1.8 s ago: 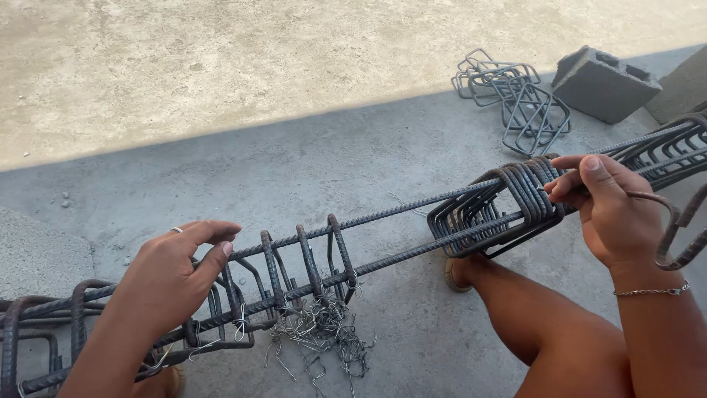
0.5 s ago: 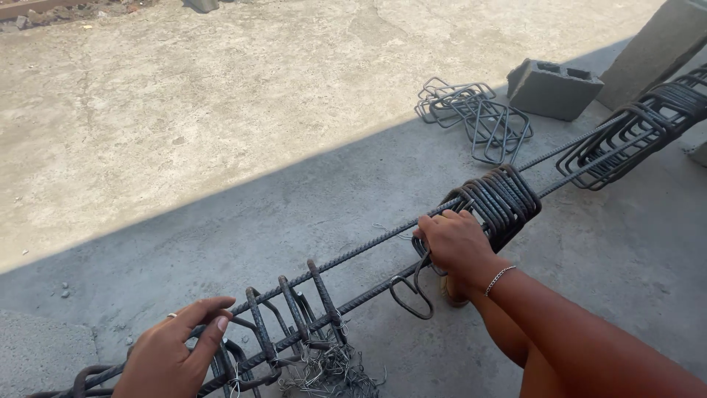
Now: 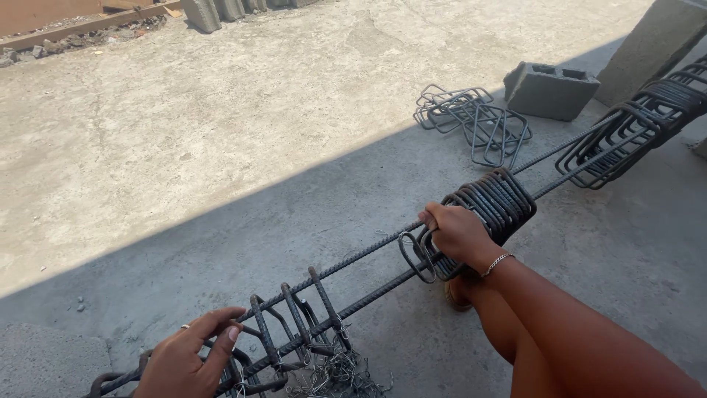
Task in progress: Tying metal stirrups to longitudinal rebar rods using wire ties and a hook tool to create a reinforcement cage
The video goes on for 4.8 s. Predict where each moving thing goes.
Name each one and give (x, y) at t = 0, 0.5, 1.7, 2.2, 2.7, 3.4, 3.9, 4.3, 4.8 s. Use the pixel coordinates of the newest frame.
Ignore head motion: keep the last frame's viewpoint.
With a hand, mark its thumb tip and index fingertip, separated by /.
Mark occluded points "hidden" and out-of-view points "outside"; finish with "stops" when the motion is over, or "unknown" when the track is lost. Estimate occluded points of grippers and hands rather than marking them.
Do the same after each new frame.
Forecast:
steel hook tool with loop handle: (426, 238) (545, 236) hidden hidden (427, 249) (397, 278) (404, 260) (420, 260) (396, 248)
rectangular rebar stirrup: (440, 249) (402, 272) hidden hidden (401, 265) (359, 290) (379, 282) (359, 286) (380, 281)
left hand: (233, 332)/(241, 317) (234, 330)/(242, 314) outside outside outside (238, 316)/(235, 289) (242, 311)/(241, 302) (241, 313)/(239, 304) (236, 313)/(231, 306)
right hand: (425, 214)/(432, 222) (479, 196)/(466, 222) unknown

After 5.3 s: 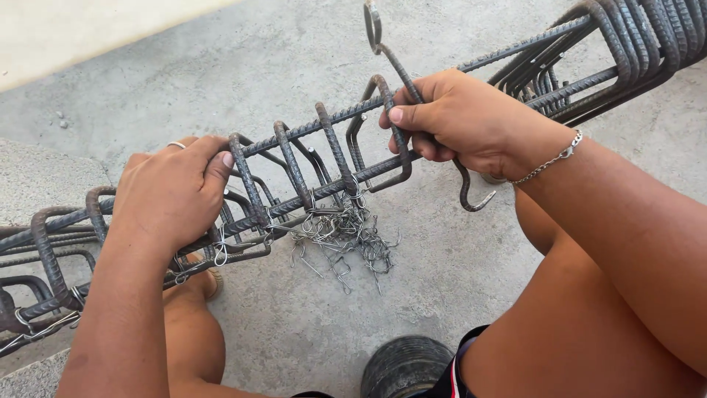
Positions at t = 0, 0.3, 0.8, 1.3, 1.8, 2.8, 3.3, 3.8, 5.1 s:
steel hook tool with loop handle: (423, 107) (405, 108) (402, 121) (402, 121) (401, 121) (407, 111) (459, 90) (618, 243) (615, 89)
left hand: (222, 153)/(219, 152) (217, 150)/(213, 156) (215, 149)/(207, 161) (210, 144)/(205, 156) (210, 147)/(204, 159) (214, 139)/(212, 147) (204, 145)/(212, 132) (384, 330)/(389, 326) (320, 252)/(306, 244)
right hand: (394, 113)/(386, 127) (375, 112)/(374, 130) (376, 131)/(373, 139) (373, 129)/(368, 134) (372, 129)/(366, 132) (387, 91)/(385, 120) (458, 55)/(436, 65) (616, 92)/(584, 58) (593, 72)/(530, 81)

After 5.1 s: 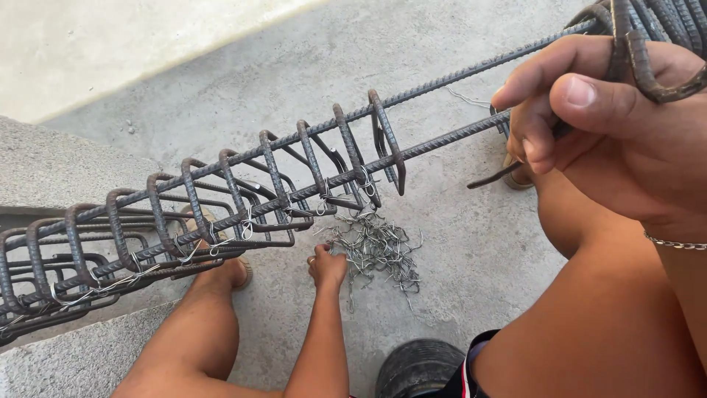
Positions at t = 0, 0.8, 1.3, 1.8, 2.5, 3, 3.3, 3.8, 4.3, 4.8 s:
steel hook tool with loop handle: (591, 105) (582, 104) (583, 108) (596, 99) (565, 103) (581, 102) (562, 91) (580, 64) (479, 121) (485, 127)
folded piece of tie wire: hidden hidden hidden hidden hidden (358, 239) (359, 244) (412, 289) (261, 289) (284, 277)
left hand: (340, 256)/(328, 248) (383, 252)/(374, 243) (347, 255)/(341, 245) (335, 239)/(336, 235) (356, 251)/(356, 239) (359, 238)/(358, 234) (346, 224)/(358, 231) (414, 289)/(415, 283) (228, 201)/(300, 203) (237, 197)/(296, 186)
right hand: (566, 88)/(511, 97) (550, 88)/(501, 96) (544, 90)/(497, 106) (554, 91)/(511, 108) (526, 96)/(485, 109) (542, 88)/(501, 102) (503, 104)/(481, 85) (478, 78)/(470, 65) (441, 132)/(425, 98) (324, 263)/(299, 239)

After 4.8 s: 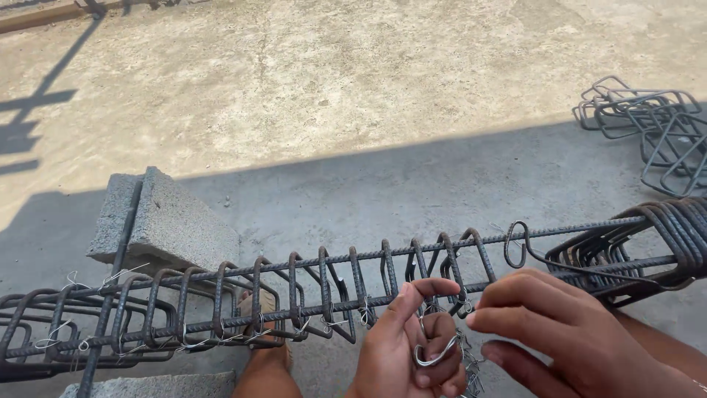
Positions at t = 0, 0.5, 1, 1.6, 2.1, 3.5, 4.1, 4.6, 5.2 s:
folded piece of tie wire: (433, 358) (514, 330) (504, 324) (500, 360) (517, 382) (479, 322) (472, 312) (485, 331) (487, 350)
left hand: (403, 282)/(453, 285) (458, 307)/(483, 315) (491, 326)/(507, 328) (491, 372)/(518, 379) (513, 396)/outside (480, 332)/(467, 346) (458, 307)/(454, 314) (482, 348)/(472, 351) (480, 370)/(477, 375)
right hand: (488, 355)/(473, 331) (516, 314)/(510, 295) (518, 301)/(504, 286) (530, 351)/(512, 323) (542, 372)/(523, 357) (495, 324)/(497, 317) (483, 335)/(486, 322) (511, 344)/(495, 335) (510, 367)/(501, 364)

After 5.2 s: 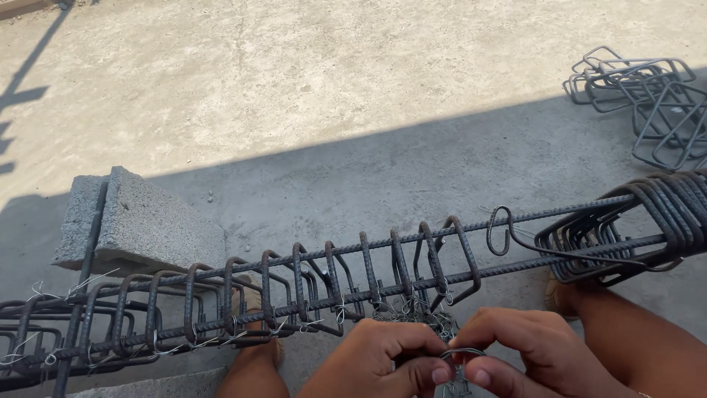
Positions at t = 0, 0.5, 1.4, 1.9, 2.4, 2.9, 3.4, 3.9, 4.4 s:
folded piece of tie wire: (455, 352) hidden hidden (434, 353) (443, 343) (447, 339) (450, 330) (445, 354) (456, 382)
left hand: (448, 374)/(446, 378) outside (410, 374)/(399, 377) (425, 368)/(403, 371) (425, 348)/(432, 358) (406, 359)/(415, 351) (423, 349)/(413, 350) (431, 361)/(427, 368) (438, 394)/(428, 393)

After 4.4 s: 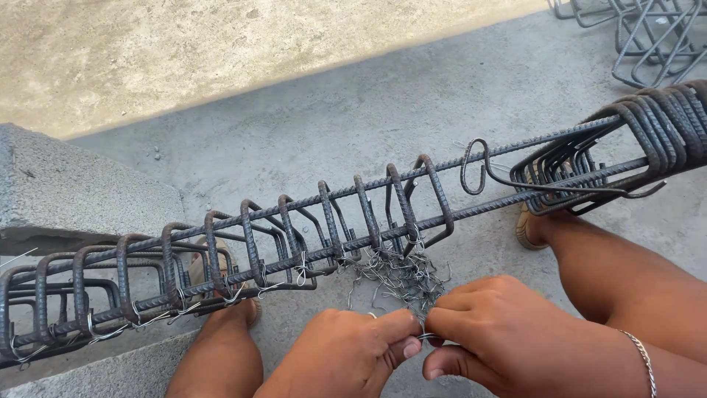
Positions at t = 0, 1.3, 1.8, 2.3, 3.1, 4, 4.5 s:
folded piece of tie wire: (426, 335) (440, 328) (424, 316) (431, 304) (445, 265) (487, 310) (462, 269)
left hand: (409, 348)/(399, 347) (410, 355)/(384, 351) (415, 331)/(397, 336) (419, 313)/(413, 329) (424, 300)/(438, 302) (462, 345)/(473, 369) (432, 312)/(461, 315)
right hand: (423, 374)/(457, 352) (466, 352)/(447, 312) (450, 319)/(428, 303) (463, 301)/(449, 295) (477, 239)/(440, 254) (520, 285)/(482, 319) (475, 243)/(450, 260)

